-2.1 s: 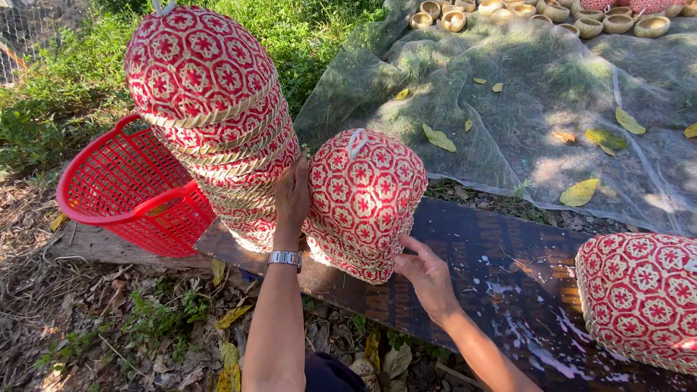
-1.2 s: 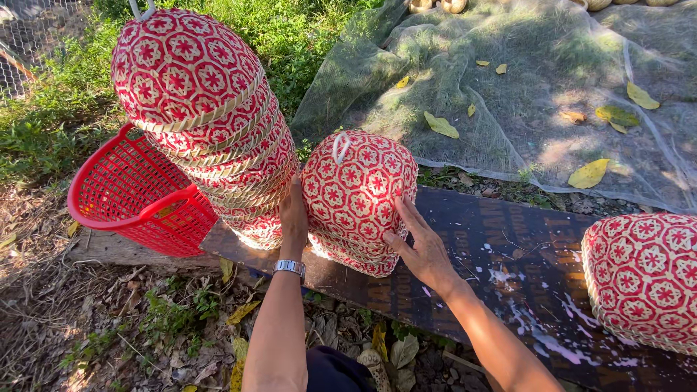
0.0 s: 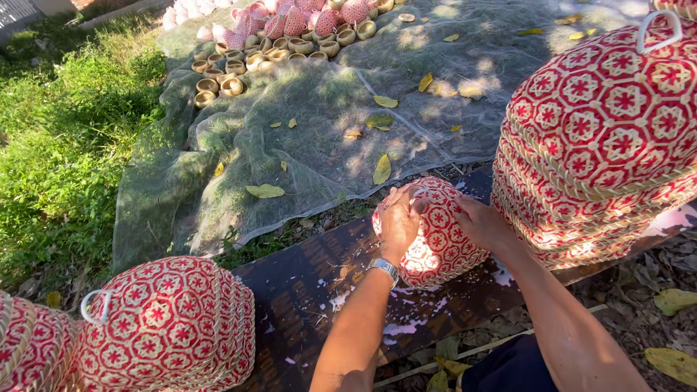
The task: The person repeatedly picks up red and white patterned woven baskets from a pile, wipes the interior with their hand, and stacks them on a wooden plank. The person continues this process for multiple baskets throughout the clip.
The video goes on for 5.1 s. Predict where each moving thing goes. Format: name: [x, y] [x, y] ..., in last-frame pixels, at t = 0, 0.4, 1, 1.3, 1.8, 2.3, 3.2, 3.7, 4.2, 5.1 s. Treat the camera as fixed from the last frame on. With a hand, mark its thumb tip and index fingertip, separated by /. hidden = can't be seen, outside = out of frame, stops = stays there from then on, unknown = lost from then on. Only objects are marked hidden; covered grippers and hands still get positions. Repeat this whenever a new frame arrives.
red and white woven basket: [431, 231] [410, 214] [356, 227] [284, 221] [310, 272] [307, 300] [314, 298] [314, 290] [279, 217] [115, 300]
red and white woven basket: hidden hidden [416, 201] [431, 217] [436, 252] stops
left hand: [417, 196]/[413, 175] [351, 172]/[357, 181] [281, 215]/[298, 222] [235, 232]/[254, 224] [262, 269]/[287, 259] [253, 293]/[235, 271] [259, 303]/[255, 270] [253, 294]/[244, 266] [209, 282]/[192, 255] [5, 353]/[6, 323]
right hand: [443, 204]/[446, 184] [467, 183]/[470, 182] [410, 182]/[398, 183] [476, 172]/[460, 170] [374, 239]/[381, 211] [333, 282]/[340, 258] [309, 316]/[278, 288] [293, 322]/[283, 294] [326, 277]/[325, 266] [176, 343]/[189, 301]

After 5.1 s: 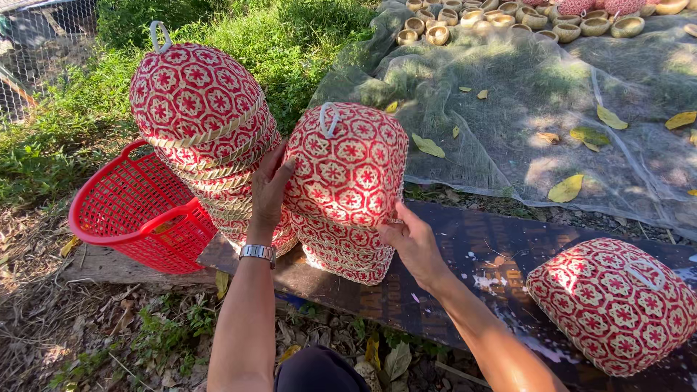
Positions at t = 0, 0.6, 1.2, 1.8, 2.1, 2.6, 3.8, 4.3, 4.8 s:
red and white woven basket: [346, 166] [344, 186] [344, 188] [330, 186] stops
red and white woven basket: [613, 305] [613, 305] [613, 305] [598, 302] [600, 303] [535, 227] [502, 280] [470, 291] [463, 303]
left hand: [291, 159]/[288, 140] [295, 170]/[290, 158] [290, 177]/[278, 170] [555, 262]/[553, 236] [655, 283]/[668, 254] [515, 178]/[522, 193] [479, 257]/[485, 238] [430, 219]/[436, 224] [479, 254]/[473, 233]
right hand: [380, 225]/[390, 199] [376, 238]/[392, 206] [394, 257]/[402, 219] [678, 262]/[681, 258] outside [667, 260]/[656, 248] [503, 314]/[490, 254] [458, 301]/[474, 265] [456, 300]/[446, 266]

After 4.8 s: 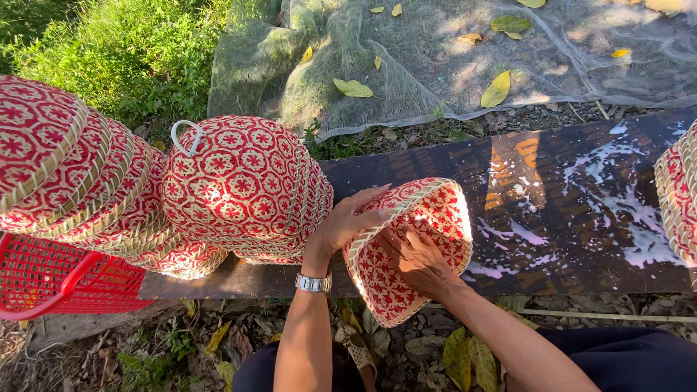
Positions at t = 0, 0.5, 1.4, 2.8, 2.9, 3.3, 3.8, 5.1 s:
red and white woven basket: [408, 249] [407, 249] [404, 248] [329, 117] [256, 114] [177, 160] [195, 174] [216, 162]
left hand: [386, 211]/[385, 186] [396, 225]/[393, 185] [393, 218]/[392, 186] [285, 197]/[231, 139] [224, 192]/[183, 142] [134, 205]/[137, 169] [155, 214]/[152, 183] unknown
right hand: [389, 258]/[368, 229] [395, 257]/[366, 231] [388, 271]/[372, 229] [453, 116]/[430, 101] [385, 101]/[358, 93] [262, 139]/[257, 140] [259, 177]/[272, 146] outside

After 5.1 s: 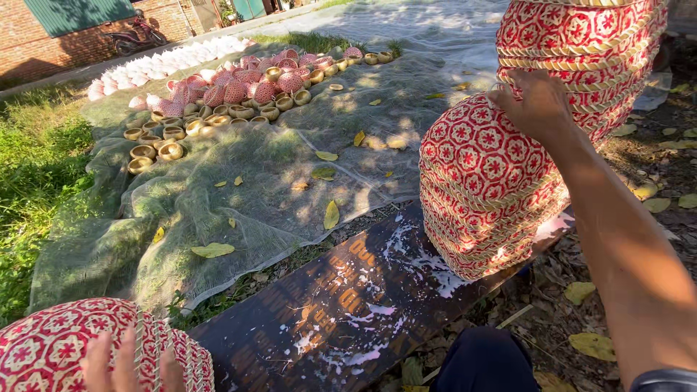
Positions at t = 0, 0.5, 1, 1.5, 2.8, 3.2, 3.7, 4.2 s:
red and white woven basket: hidden hidden hidden [461, 138] [262, 296] [284, 319] [277, 300] [282, 342]
red and white woven basket: [490, 150] [486, 150] [488, 150] [456, 94] [382, 251] [387, 259] stops
right hand: [488, 93]/[510, 73] [479, 104]/[498, 84] [474, 90]/[492, 93] [462, 53]/[477, 67] [363, 196]/[383, 211] [308, 257]/[315, 247] [301, 260]/[300, 263] outside

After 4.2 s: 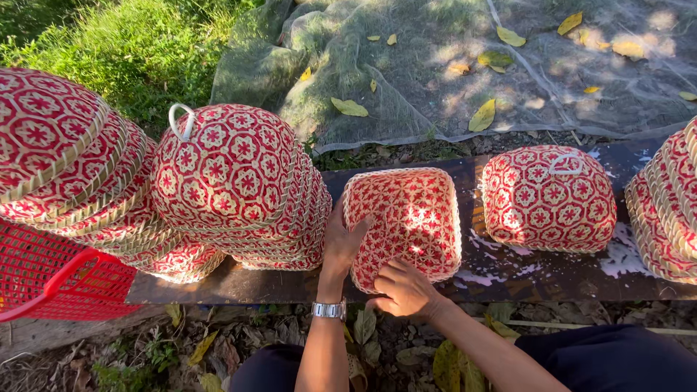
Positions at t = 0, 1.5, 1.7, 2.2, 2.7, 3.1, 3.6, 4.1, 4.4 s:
red and white woven basket: [402, 228] [401, 232] [401, 234] [399, 234] [409, 222] [409, 177] [436, 167] [414, 154] [280, 90]
left hand: [370, 217]/[351, 191] [370, 184]/[377, 177] [373, 183]/[379, 179] [360, 187]/[364, 184] [360, 179]/[371, 166] [338, 170]/[344, 143] [403, 243]/[325, 154] [339, 197]/[320, 156] [188, 155]/[162, 117]
right hand: [367, 299]/[378, 288] [383, 261]/[378, 213] [382, 265]/[381, 212] [383, 245]/[372, 206] [387, 234]/[384, 189] [507, 188]/[478, 188] [527, 165]/[502, 158] [489, 152]/[461, 138] [374, 85]/[358, 62]

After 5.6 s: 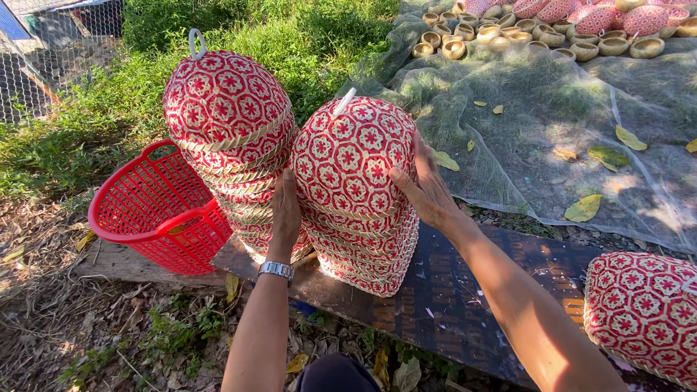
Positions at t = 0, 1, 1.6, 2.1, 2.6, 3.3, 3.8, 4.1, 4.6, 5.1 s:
red and white woven basket: [647, 314] [647, 314] [655, 319] [621, 308] [511, 257] [503, 305] [510, 318] [510, 320] [509, 316] [568, 304]
left hand: [287, 168]/[285, 160] [346, 144]/[311, 111] [623, 294]/[624, 256] [696, 279]/[686, 275] [495, 243]/[511, 245] [469, 292]/[486, 278] [470, 294]/[484, 280] [469, 299]/[484, 286] [479, 290]/[495, 288] [520, 249]/[539, 247]
right hand: [393, 173]/[419, 127] [537, 288]/[531, 259] outside outside [574, 308]/[566, 291] [517, 335]/[507, 277] [510, 333]/[493, 287] [514, 339]/[495, 287] [517, 338]/[508, 280] [538, 349]/[522, 316]

